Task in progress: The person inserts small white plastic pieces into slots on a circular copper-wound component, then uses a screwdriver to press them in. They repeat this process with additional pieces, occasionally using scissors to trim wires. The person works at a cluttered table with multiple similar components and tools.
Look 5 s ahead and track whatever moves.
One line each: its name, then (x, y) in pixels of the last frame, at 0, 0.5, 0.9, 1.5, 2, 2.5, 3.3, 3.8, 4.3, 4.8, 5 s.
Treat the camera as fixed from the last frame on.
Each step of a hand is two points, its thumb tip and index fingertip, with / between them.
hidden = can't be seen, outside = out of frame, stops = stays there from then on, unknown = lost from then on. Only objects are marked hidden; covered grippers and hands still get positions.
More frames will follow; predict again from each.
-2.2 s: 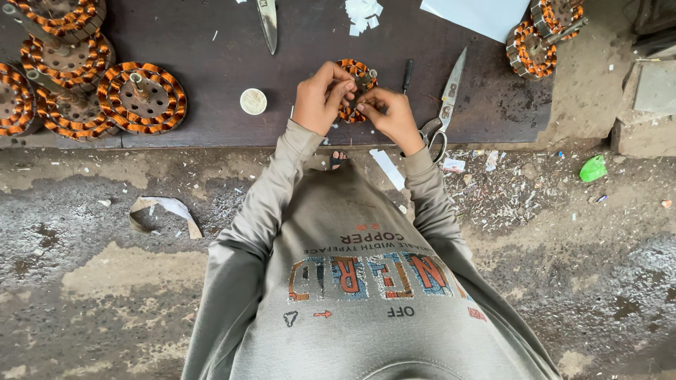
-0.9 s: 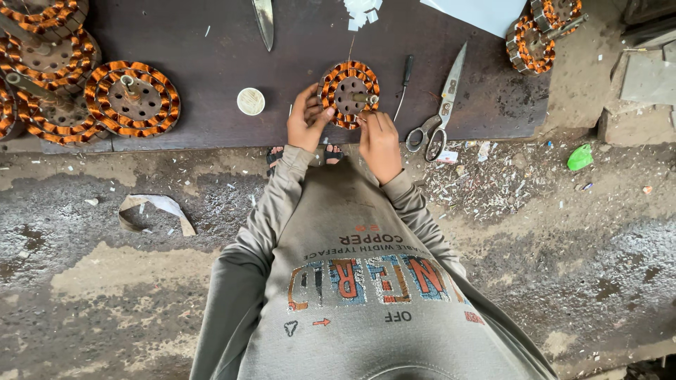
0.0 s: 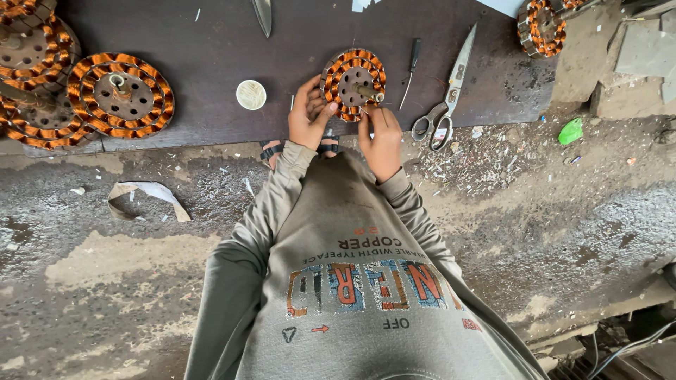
round copper-wound stator with shaft: (354, 85) (352, 85) (352, 86) (353, 81) (339, 83) stops
left hand: (335, 105)/(320, 78) (335, 106)/(318, 79) (335, 107)/(319, 78) (329, 94)/(316, 75) (305, 110)/(299, 95) (351, 120)/(359, 114) (347, 131)/(346, 131) (371, 135)/(370, 130) (346, 124)/(351, 115) (347, 123)/(353, 120) (349, 126)/(352, 125)
right hand: (364, 116)/(366, 109) (364, 115)/(364, 109) (364, 114)/(365, 108) (369, 109)/(370, 96) (369, 103)/(369, 102) (376, 123)/(372, 123) (375, 114)/(377, 117) (392, 120)/(392, 117) (362, 112)/(364, 114) (358, 106)/(364, 108) (358, 91)/(365, 93)

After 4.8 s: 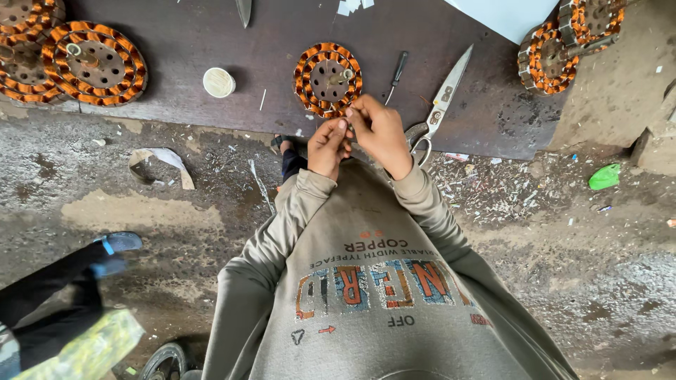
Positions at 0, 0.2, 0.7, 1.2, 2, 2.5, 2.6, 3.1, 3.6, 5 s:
left hand: (341, 125)/(349, 122) (343, 128)/(347, 127) (334, 127)/(339, 124) (351, 138)/(350, 129) (348, 142)/(346, 134) (334, 133)/(334, 129) (336, 135)/(338, 132) (345, 145)/(341, 139) (342, 144)/(341, 138) (340, 138)/(343, 131)
right hand: (349, 110)/(356, 112) (350, 94)/(357, 97) (359, 111)/(362, 111) (348, 124)/(350, 122) (356, 127)/(357, 130) (355, 135)/(354, 140) (354, 134)/(354, 140) (345, 122)/(348, 130) (347, 131)/(345, 135) (345, 136)/(340, 141)

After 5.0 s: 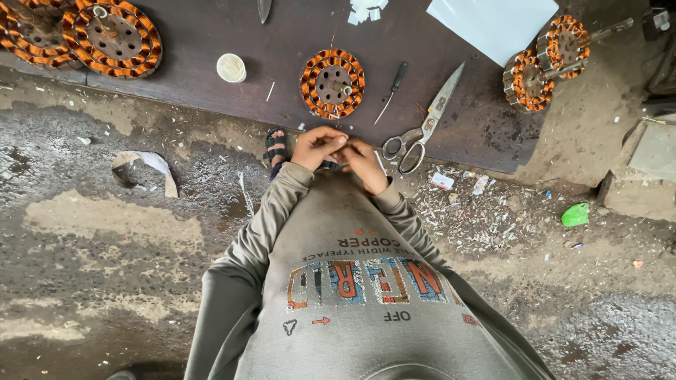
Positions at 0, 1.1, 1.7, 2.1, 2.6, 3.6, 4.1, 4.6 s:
round copper-wound stator with shaft: (333, 83) (333, 83) (333, 83) (366, 88) (357, 87) (346, 80) stops
thin white plastic sleeve: (270, 91) (270, 91) (344, 131) (384, 153) (371, 188) (403, 108) stops
left hand: (339, 143)/(342, 138) (309, 117)/(303, 108) (365, 135)/(366, 132) (361, 66)/(353, 58) (369, 96)/(371, 89) (375, 109)/(378, 100) stops
right hand: (343, 144)/(338, 148) (397, 141)/(392, 146) (379, 144)/(380, 134) (382, 156)/(385, 155) (364, 191)/(366, 185) (400, 108)/(401, 105) (407, 106)/(404, 106) (402, 104)/(403, 102)

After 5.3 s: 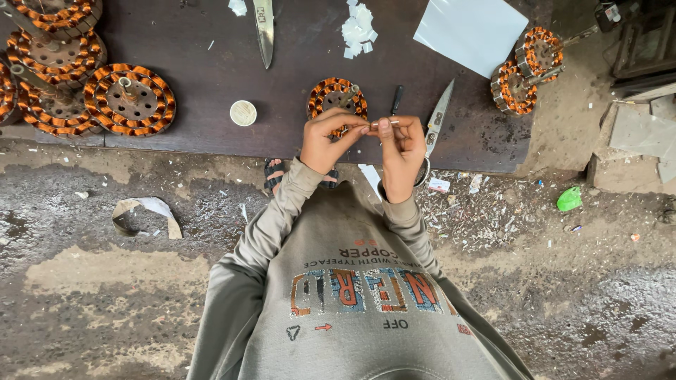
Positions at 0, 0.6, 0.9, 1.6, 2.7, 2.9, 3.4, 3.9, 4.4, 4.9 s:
round copper-wound stator with shaft: (338, 108) (338, 108) (338, 108) (338, 108) (307, 106) (309, 113) (314, 122) (315, 113) (319, 107) (316, 125)
thin white plastic sleeve: (386, 123) (365, 119) hidden hidden hidden hidden hidden hidden hidden hidden
left hand: (362, 129)/(363, 121) (352, 127)/(353, 121) (347, 128)/(346, 120) (332, 122)/(332, 113) (313, 105)/(312, 101) (300, 112)/(299, 108) (292, 131)/(285, 112) (290, 114)/(286, 103) (288, 104)/(291, 100) (321, 162)/(331, 161)
right hand: (384, 123)/(387, 123) (366, 120)/(371, 122) (352, 124)/(357, 125) (341, 112)/(350, 119) (314, 135)/(317, 131) (308, 138)/(314, 136) (312, 143)/(314, 139) (326, 135)/(331, 122) (321, 128)/(328, 121) (334, 167)/(335, 171)

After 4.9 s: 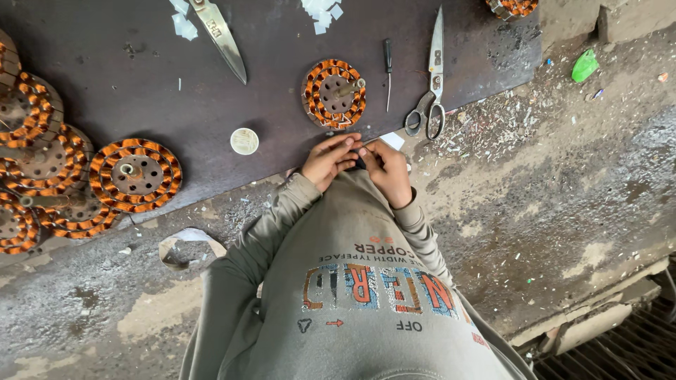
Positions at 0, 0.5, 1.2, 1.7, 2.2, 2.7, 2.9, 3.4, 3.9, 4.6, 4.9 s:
large steel scissors: (436, 83) (436, 83) (436, 83) (430, 102) (395, 152) (370, 178) (373, 179) (392, 161) (415, 102) stops
left hand: (346, 145)/(355, 139) (357, 166)/(357, 153) (343, 152)/(348, 144) (344, 149)/(344, 142) (340, 143)/(339, 136) (336, 141)/(336, 133) (336, 141)/(336, 135) (338, 143)/(337, 135) (336, 152)/(333, 143) (321, 143)/(327, 134) (322, 140)/(323, 133)
right hand: (363, 151)/(365, 154) (381, 172)/(381, 167) (361, 142)/(362, 141) (410, 127)/(417, 125) (389, 184)/(402, 192) (360, 211)/(385, 203) (361, 210)/(386, 205) (375, 190)/(395, 198) (386, 138)/(403, 132) (335, 141)/(334, 146) (340, 141)/(343, 142)

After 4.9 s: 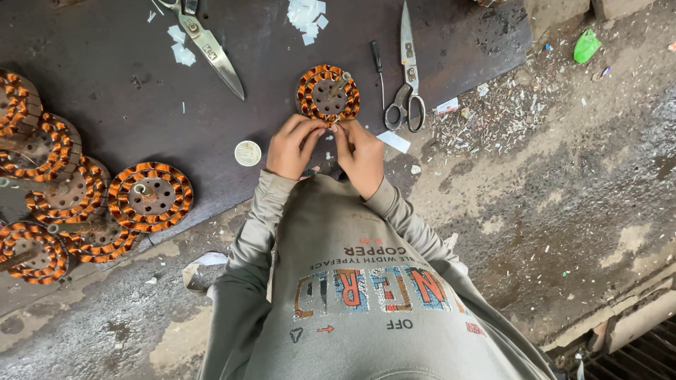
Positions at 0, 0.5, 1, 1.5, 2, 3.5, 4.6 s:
left hand: (321, 131)/(320, 124) (316, 130)/(320, 127) (316, 128)/(321, 123) (315, 129)/(317, 121) (309, 125)/(313, 115) (322, 125)/(336, 125) (326, 113)/(337, 107)
right hand: (337, 128)/(340, 129) (328, 126)/(330, 128) (326, 130)/(327, 128) (401, 108)/(410, 106) (339, 143)/(323, 132) (344, 118)/(344, 117) (347, 116)/(346, 110)

